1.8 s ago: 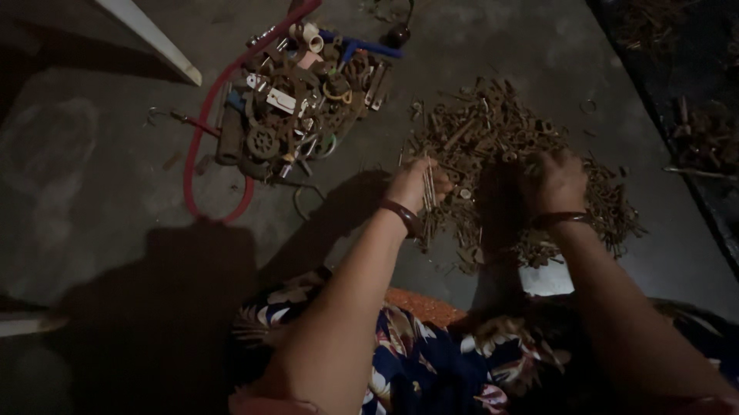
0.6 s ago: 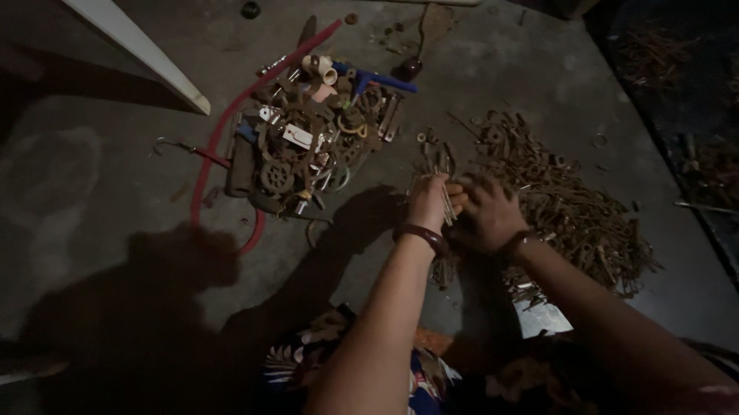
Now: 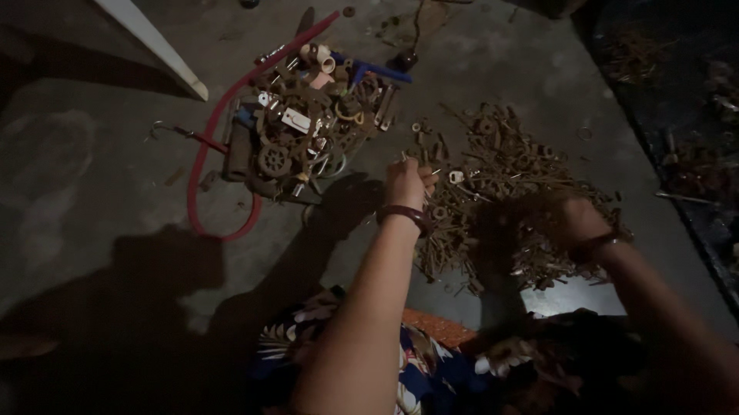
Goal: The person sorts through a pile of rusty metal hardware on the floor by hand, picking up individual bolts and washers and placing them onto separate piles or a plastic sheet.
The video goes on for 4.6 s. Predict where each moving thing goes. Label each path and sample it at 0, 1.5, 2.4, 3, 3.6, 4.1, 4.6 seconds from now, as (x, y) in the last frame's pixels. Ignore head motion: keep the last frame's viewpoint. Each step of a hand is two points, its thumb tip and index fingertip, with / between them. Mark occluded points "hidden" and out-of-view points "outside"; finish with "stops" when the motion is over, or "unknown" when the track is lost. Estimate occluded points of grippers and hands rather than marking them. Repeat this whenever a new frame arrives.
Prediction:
bunch of long nails: (418, 171) (414, 157) (416, 159) (435, 190) (436, 201) (430, 206) (437, 201)
left hand: (410, 159)/(421, 163) (423, 155)/(425, 153) (420, 156)/(423, 154) (433, 165)/(445, 172) (427, 173)/(445, 183) (423, 184)/(436, 189) (437, 190)/(447, 186)
right hand: (527, 225)/(521, 210) (436, 129)/(446, 132) (538, 164)/(542, 146) (491, 226)/(483, 202) (522, 204)/(524, 200) (486, 214)/(484, 198) (500, 213)/(506, 190)

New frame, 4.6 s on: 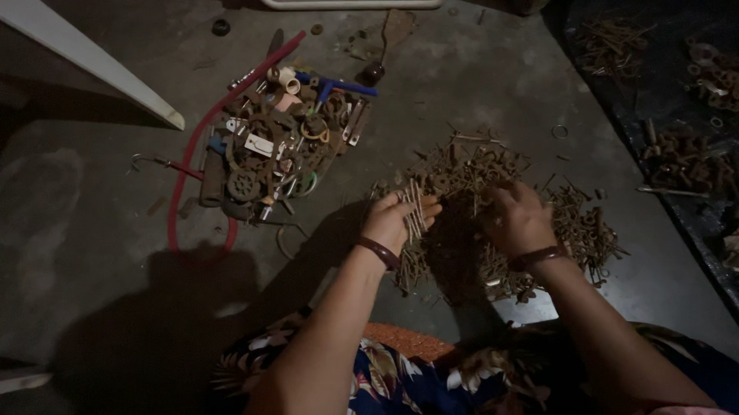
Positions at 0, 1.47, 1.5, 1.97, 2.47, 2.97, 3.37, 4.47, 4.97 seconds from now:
bunch of long nails: (412, 210) (451, 198) (453, 198) (485, 185) (578, 143) (569, 150) (625, 83) (625, 59) (625, 59)
left hand: (412, 199)/(422, 193) (423, 189)/(437, 187) (422, 188)/(438, 187) (412, 182)/(427, 177) (432, 178)/(439, 166) (434, 170)/(441, 158) (437, 163)/(445, 152) (417, 196)/(417, 191) (419, 237)/(422, 227)
right hand: (477, 216)/(483, 192) (451, 205)/(447, 204) (452, 204)/(446, 204) (488, 183)/(479, 185) (586, 158)/(571, 150) (570, 153)/(556, 148) (621, 83)/(610, 81) (535, 242)/(534, 230) (515, 257)/(517, 242)

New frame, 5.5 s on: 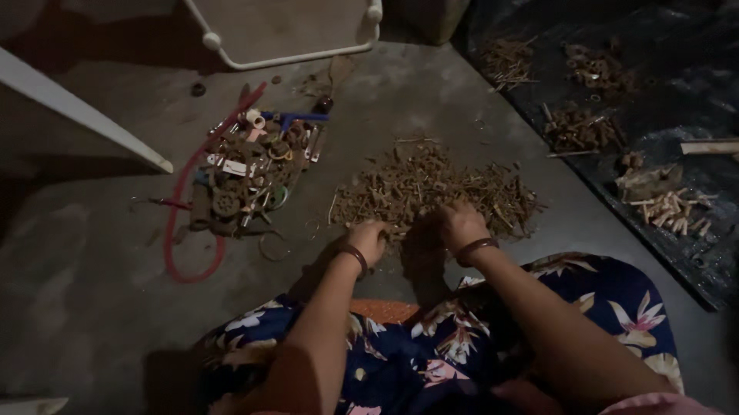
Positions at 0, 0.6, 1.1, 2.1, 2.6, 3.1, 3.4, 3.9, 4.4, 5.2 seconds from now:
handful of rusty bolts: hidden hidden hidden hidden hidden (316, 174) (333, 197) (338, 206) (350, 218) (330, 195)
left hand: (380, 239)/(385, 227) (390, 249)/(391, 230) (393, 248)/(392, 235) (381, 248)/(387, 242) (373, 244)/(374, 237) (303, 166)/(308, 159) (322, 179)/(328, 181) (326, 191)/(331, 191) (341, 200)/(346, 200) (310, 179)/(317, 178)
right hand: (445, 228)/(437, 213) (431, 233)/(420, 225) (428, 238)/(416, 227) (451, 220)/(447, 214) (433, 237)/(426, 229) (394, 298)/(370, 278) (399, 294)/(380, 269) (403, 296)/(381, 265) (413, 238)/(406, 223) (399, 262)/(394, 255)

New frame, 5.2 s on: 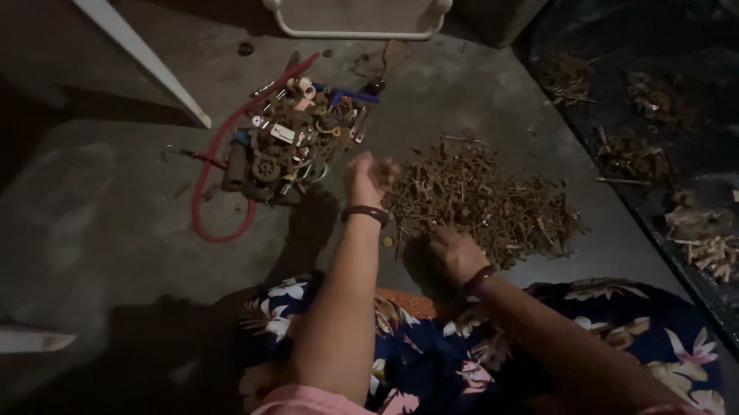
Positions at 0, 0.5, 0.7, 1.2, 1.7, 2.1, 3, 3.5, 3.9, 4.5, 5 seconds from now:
handful of rusty bolts: (382, 174) (413, 200) (423, 211) (404, 181) (408, 186) (399, 186) (435, 214) (398, 188) (404, 193) stops
left hand: (366, 155)/(371, 155) (399, 179)/(416, 187) (408, 186)/(426, 198) (380, 157)/(409, 161) (390, 160)/(417, 165) (380, 162)/(408, 165) (429, 193)/(437, 200) (387, 169)/(398, 172) (387, 172)/(407, 171) stops
right hand: (439, 253)/(434, 245) (516, 196)/(515, 196) (488, 199)/(488, 194) (468, 231)/(481, 202) (448, 259)/(436, 218) (438, 239)/(426, 220) (497, 203)/(493, 191) (510, 212)/(516, 189) (451, 246)/(441, 209) (500, 183)/(503, 172) (447, 243)/(444, 227)

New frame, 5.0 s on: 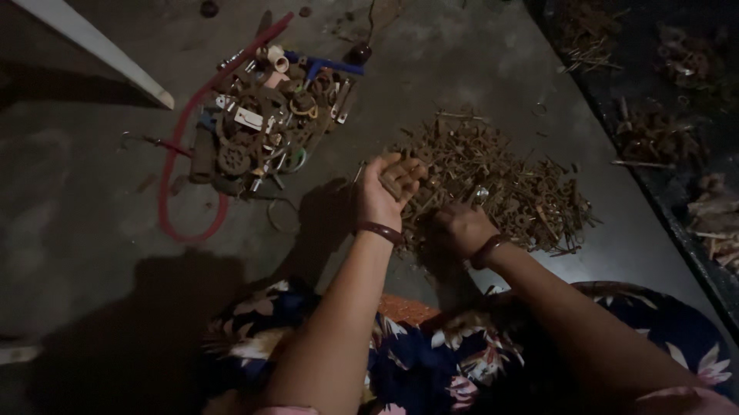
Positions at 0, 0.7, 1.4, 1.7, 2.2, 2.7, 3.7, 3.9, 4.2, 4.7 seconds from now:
left hand: (376, 159)/(395, 159) (370, 161)/(393, 163) (370, 169)/(390, 172) (381, 170)/(392, 173) (386, 172)/(398, 173) (383, 168)/(396, 171) (379, 169)/(395, 175) (377, 166)/(391, 170) (383, 167)/(395, 170) (385, 167)/(398, 169)
right hand: (441, 235)/(438, 217) (518, 184)/(519, 172) (472, 191)/(473, 177) (421, 235)/(413, 207) (418, 240)/(412, 215) (486, 187)/(496, 187) (506, 179)/(510, 169) (500, 183)/(505, 173) (439, 222)/(427, 199) (434, 225)/(432, 208)

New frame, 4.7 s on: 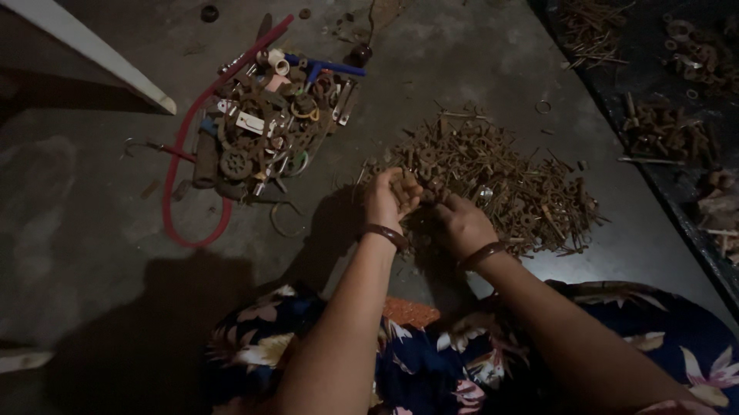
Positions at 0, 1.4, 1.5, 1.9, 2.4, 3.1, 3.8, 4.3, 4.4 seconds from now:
handful of rusty bolts: (403, 191) (405, 198) (407, 199) (409, 204) (408, 201) (410, 192) (409, 199) (416, 202) (418, 204)
left hand: (388, 170)/(401, 171) (389, 175)/(409, 183) (390, 177)/(407, 183) (393, 181)/(409, 187) (393, 180)/(409, 184) (393, 172)/(416, 177) (393, 173)/(414, 183) (405, 174)/(418, 182) (409, 179)/(418, 183)
right hand: (438, 227)/(436, 209) (499, 189)/(501, 175) (491, 191)/(490, 175) (440, 215)/(429, 184) (445, 210)/(434, 181) (539, 169)/(548, 150) (531, 170)/(535, 159) (427, 221)/(430, 195) (423, 220)/(426, 199)

